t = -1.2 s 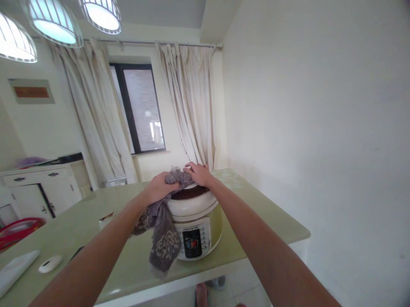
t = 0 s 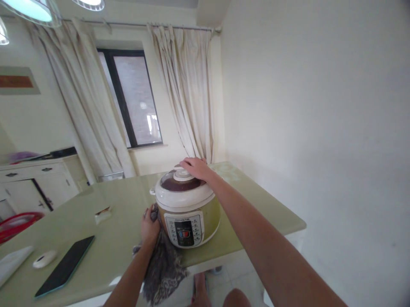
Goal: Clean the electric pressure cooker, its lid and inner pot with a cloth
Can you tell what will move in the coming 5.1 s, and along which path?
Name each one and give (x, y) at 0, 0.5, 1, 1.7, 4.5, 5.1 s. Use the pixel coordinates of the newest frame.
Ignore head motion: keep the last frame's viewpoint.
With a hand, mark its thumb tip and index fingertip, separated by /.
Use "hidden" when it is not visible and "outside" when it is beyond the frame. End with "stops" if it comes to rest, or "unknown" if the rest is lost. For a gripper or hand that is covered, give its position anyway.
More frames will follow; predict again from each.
grey-purple cloth: (161, 263) (150, 269) (137, 233) (152, 219) (161, 190) (155, 197)
left hand: (160, 214)/(158, 206) (157, 242)/(155, 220) (129, 224)/(130, 221) (156, 210)/(155, 211) (168, 171)/(167, 178) unknown

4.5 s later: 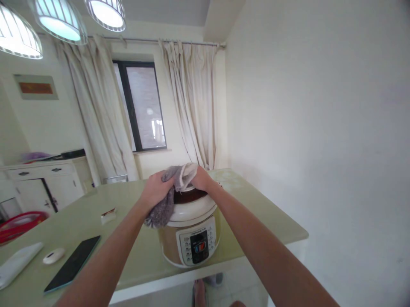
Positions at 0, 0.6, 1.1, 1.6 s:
grey-purple cloth: (168, 193) (162, 199) (157, 205) hidden

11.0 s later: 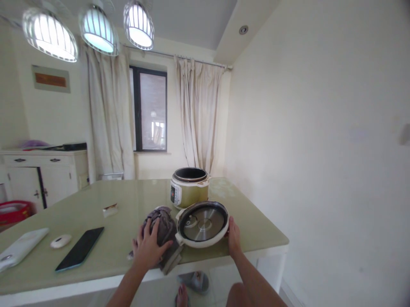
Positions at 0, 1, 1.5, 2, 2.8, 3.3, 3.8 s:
grey-purple cloth: (159, 234) (208, 218) (205, 221) (201, 223) (194, 227) (195, 213) (199, 229)
left hand: (166, 238)/(157, 219) (213, 230)/(214, 213) (205, 231)/(205, 219) unknown
right hand: (231, 216)/(226, 227) (230, 217)/(220, 215) (227, 220)/(225, 212) (223, 220)/(220, 210) (192, 243)/(193, 231) (190, 221)/(190, 214) (195, 237)/(197, 228)

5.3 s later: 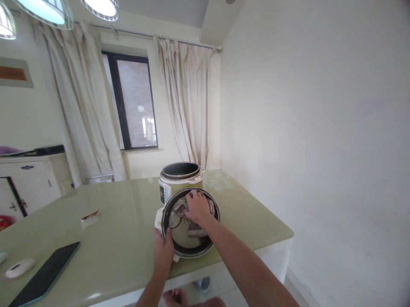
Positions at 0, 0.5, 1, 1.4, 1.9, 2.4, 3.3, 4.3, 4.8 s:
grey-purple cloth: (196, 217) (201, 221) (191, 234) (202, 229) (176, 221) (204, 212) (202, 246) (210, 214) (187, 206)
right hand: (186, 210)/(187, 199) (192, 212)/(194, 205) (176, 241)/(180, 232) (194, 231)/(194, 220) (166, 214)/(170, 207) (196, 211)/(194, 201) (189, 254)/(188, 240) (197, 221)/(194, 222) (181, 211)/(177, 205)

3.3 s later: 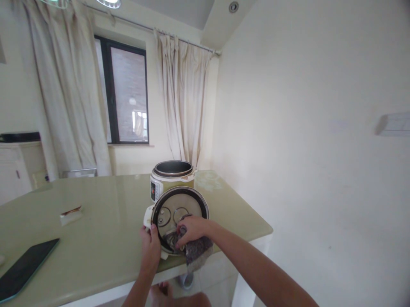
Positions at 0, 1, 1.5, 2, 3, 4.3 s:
grey-purple cloth: (191, 242) (200, 212) (178, 203) (174, 208) (167, 218) (189, 226)
left hand: (153, 225)/(152, 223) (161, 224)/(155, 222) (162, 225)/(158, 222) (160, 224)/(157, 225) (151, 226)/(155, 229) (154, 225)/(154, 231)
right hand: (178, 249)/(177, 236) (187, 219)/(184, 219) (172, 208)/(169, 202) unknown

